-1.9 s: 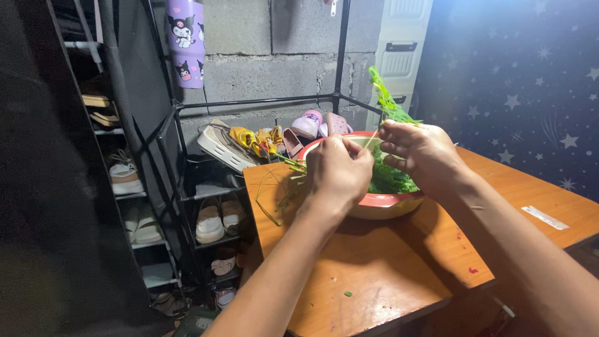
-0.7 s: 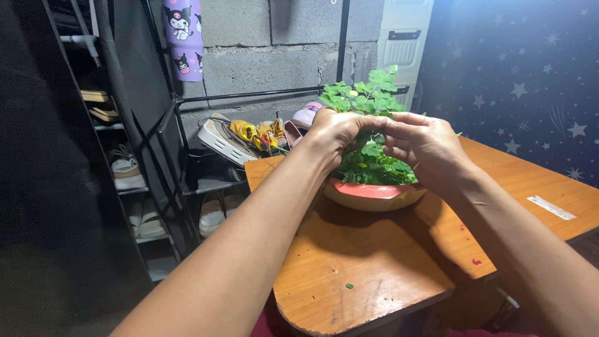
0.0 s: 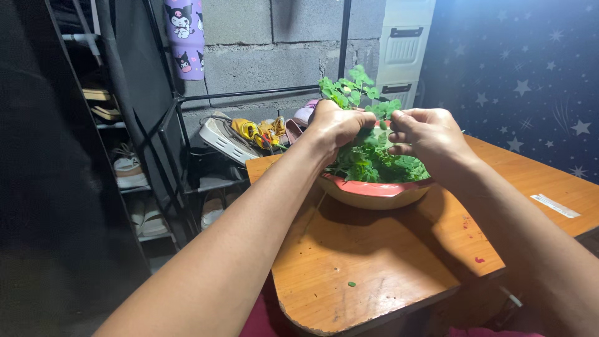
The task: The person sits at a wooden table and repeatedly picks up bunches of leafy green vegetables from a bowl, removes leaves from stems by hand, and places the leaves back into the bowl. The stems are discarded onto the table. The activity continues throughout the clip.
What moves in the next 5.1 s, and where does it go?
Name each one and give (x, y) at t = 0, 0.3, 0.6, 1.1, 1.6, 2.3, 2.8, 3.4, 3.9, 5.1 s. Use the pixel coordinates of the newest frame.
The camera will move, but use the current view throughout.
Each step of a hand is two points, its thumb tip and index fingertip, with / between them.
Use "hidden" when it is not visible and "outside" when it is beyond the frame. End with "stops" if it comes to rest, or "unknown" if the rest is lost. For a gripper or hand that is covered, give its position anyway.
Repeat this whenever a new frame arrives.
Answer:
leafy green sprig: (356, 101) (356, 99) (349, 103) (342, 98) (358, 103) (352, 96) (354, 104) (374, 94) (372, 102) (357, 114)
left hand: (376, 121)/(368, 119) (366, 116)/(366, 118) (370, 120)/(363, 124) (360, 123)/(357, 132) (376, 122)/(376, 129) (366, 123)/(370, 126) (374, 123)/(374, 131) (377, 107)/(379, 114) (387, 125)/(382, 123) (363, 134)/(358, 134)
right hand: (397, 113)/(388, 124) (407, 112)/(398, 126) (401, 113)/(392, 121) (415, 114)/(405, 125) (384, 120)/(376, 126) (393, 121)/(387, 127) (386, 120)/(380, 129) (414, 105)/(398, 121) (411, 113)/(400, 112) (374, 131)/(370, 128)

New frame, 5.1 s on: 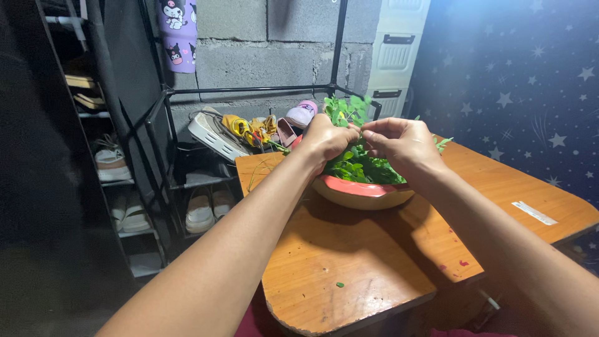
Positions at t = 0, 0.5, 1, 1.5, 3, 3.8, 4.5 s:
leafy green sprig: (350, 116) (353, 114) (350, 114) (324, 106) (360, 121) (341, 115) (359, 121)
left hand: (356, 136)/(351, 136) (363, 136)/(355, 122) (365, 131)/(342, 120) (349, 128)/(345, 135) (377, 126)/(368, 124) (353, 130)/(351, 137) (370, 125)/(369, 132)
right hand: (366, 134)/(363, 131) (370, 130)/(362, 138) (374, 128)/(364, 137) (380, 123)/(373, 137) (383, 121)/(378, 123) (397, 122)/(391, 129) (388, 112)/(387, 106)

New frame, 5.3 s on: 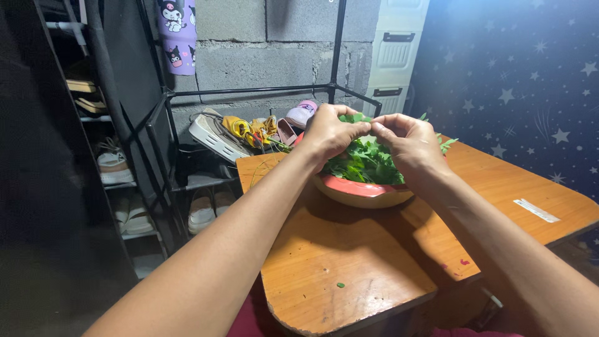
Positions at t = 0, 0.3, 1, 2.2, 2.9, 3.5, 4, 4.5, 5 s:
leafy green sprig: (354, 119) (348, 120) (342, 116) (342, 127) (339, 119) (339, 123) (336, 121) (331, 117) (350, 133)
left hand: (368, 129)/(362, 123) (360, 131)/(358, 132) (356, 124)/(355, 129) (357, 139)/(348, 138) (365, 123)/(352, 124) (362, 136)/(352, 125) (363, 136)/(354, 124) (358, 123)/(352, 115) (348, 112)/(337, 99)
right hand: (374, 125)/(370, 126) (378, 126)/(375, 129) (395, 119)/(384, 127) (395, 116)/(388, 123) (373, 126)/(372, 133) (381, 121)/(377, 129) (380, 120)/(373, 129) (379, 122)/(374, 124) (381, 117)/(377, 123)

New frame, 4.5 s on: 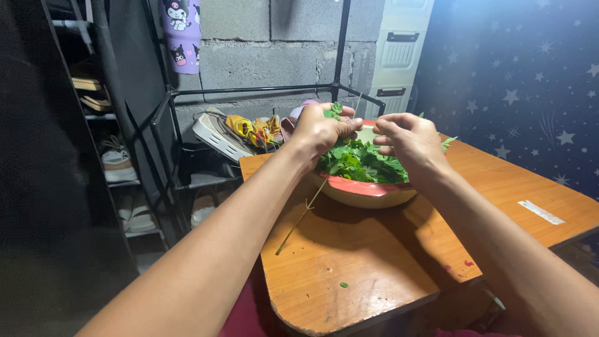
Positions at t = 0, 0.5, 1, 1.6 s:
leafy green sprig: (334, 116) (353, 132) (356, 131) (362, 131)
left hand: (362, 122)/(355, 114) (351, 111)/(340, 98) (365, 130)/(341, 114) (373, 132)/(371, 136)
right hand: (382, 121)/(378, 123) (385, 116)/(380, 122) (395, 120)/(383, 120) (382, 119)/(379, 123)

